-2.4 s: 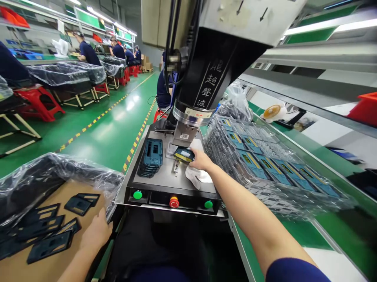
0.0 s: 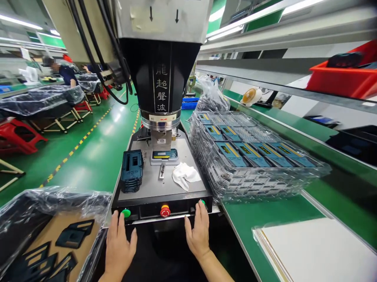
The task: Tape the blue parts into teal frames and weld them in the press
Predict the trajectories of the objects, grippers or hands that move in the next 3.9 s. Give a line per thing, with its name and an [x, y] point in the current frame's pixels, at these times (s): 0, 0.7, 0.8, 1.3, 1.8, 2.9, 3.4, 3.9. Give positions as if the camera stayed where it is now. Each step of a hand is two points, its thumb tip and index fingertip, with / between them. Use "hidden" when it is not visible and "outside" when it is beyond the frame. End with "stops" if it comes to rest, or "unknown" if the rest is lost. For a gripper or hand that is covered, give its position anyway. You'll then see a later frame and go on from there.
teal plastic frame with yellow strip: [164, 155] [164, 155] [164, 155] [164, 155] [164, 155] [162, 155] [163, 156] [162, 228]
left hand: [132, 228]/[122, 212] [119, 235]/[112, 221] [107, 242]/[95, 230] [100, 247]/[94, 250] [100, 245]/[94, 250] unknown
right hand: [188, 216]/[197, 202] [185, 222]/[195, 206] [186, 228]/[196, 210] [180, 218]/[181, 209] unknown

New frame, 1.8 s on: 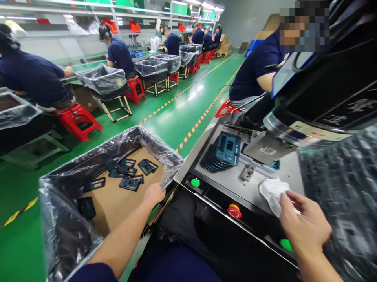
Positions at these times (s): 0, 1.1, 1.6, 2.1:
teal plastic frame with yellow strip: [267, 162] [260, 157] [265, 160] [245, 234]

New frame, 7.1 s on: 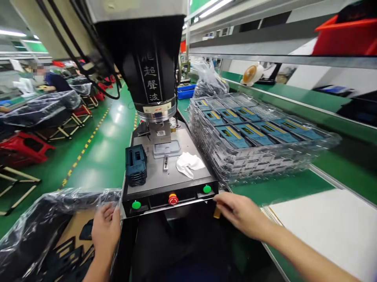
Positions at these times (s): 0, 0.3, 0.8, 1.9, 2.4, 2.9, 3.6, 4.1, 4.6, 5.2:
teal plastic frame: [135, 160] [135, 160] [120, 158] [174, 232] [176, 226] [169, 222] [164, 219] [172, 157] [169, 151] [166, 146]
yellow translucent strip: [217, 211] [178, 233] [199, 225] [177, 214] [168, 221] [162, 221] [160, 225] [168, 161] [165, 155] [162, 150]
left hand: [119, 207]/[112, 204] [130, 170]/[120, 169] [116, 168]/[118, 170] [175, 244]/[172, 223] [182, 248]/[173, 218] [174, 247]/[168, 217] [164, 232]/[166, 220] [120, 236]/[117, 228] [121, 233]/[120, 230] [120, 233]/[119, 231]
right hand: [221, 204]/[215, 203] [184, 220]/[183, 217] [205, 215]/[204, 211] [190, 224]/[184, 217] [175, 240]/[166, 236] [176, 242]/[171, 221] [180, 232]/[169, 204] [179, 166]/[174, 149] unknown

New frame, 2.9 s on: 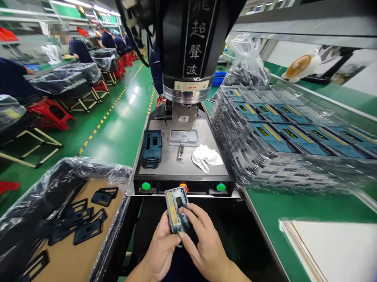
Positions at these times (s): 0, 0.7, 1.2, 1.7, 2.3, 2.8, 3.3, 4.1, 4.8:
teal plastic frame: [178, 210] [173, 206] [188, 146] [185, 140] [182, 134] stops
yellow translucent strip: [173, 208] [169, 212] [185, 150] [181, 143] [178, 137] [178, 136] [180, 136] [180, 136] hidden
left hand: [182, 235]/[178, 205] [173, 219]/[174, 207] [126, 209]/[124, 201] [127, 207]/[126, 204] [127, 207]/[126, 204] [127, 207]/[125, 202] [126, 206]/[123, 199] [155, 195]/[147, 183] [128, 191]/[124, 190]
right hand: [184, 232]/[182, 211] [189, 223]/[181, 193] [196, 157]/[193, 139] unknown

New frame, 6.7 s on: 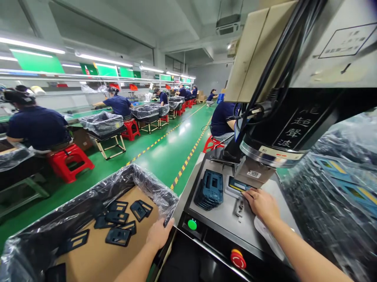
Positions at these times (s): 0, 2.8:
teal plastic frame: [242, 186] outside
yellow translucent strip: [237, 188] outside
left hand: [172, 218]/[168, 224] [209, 271]/[208, 274]
right hand: [244, 192]/[244, 195] outside

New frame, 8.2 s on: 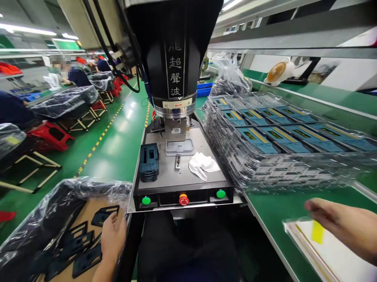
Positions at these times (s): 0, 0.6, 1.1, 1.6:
teal plastic frame: [148, 157] [151, 157] [131, 169] [167, 239]
yellow translucent strip: hidden [203, 245] [210, 217] [193, 211]
left hand: [125, 216]/[119, 213] [145, 158]/[141, 160] [133, 180]/[133, 172] [164, 239]/[164, 223]

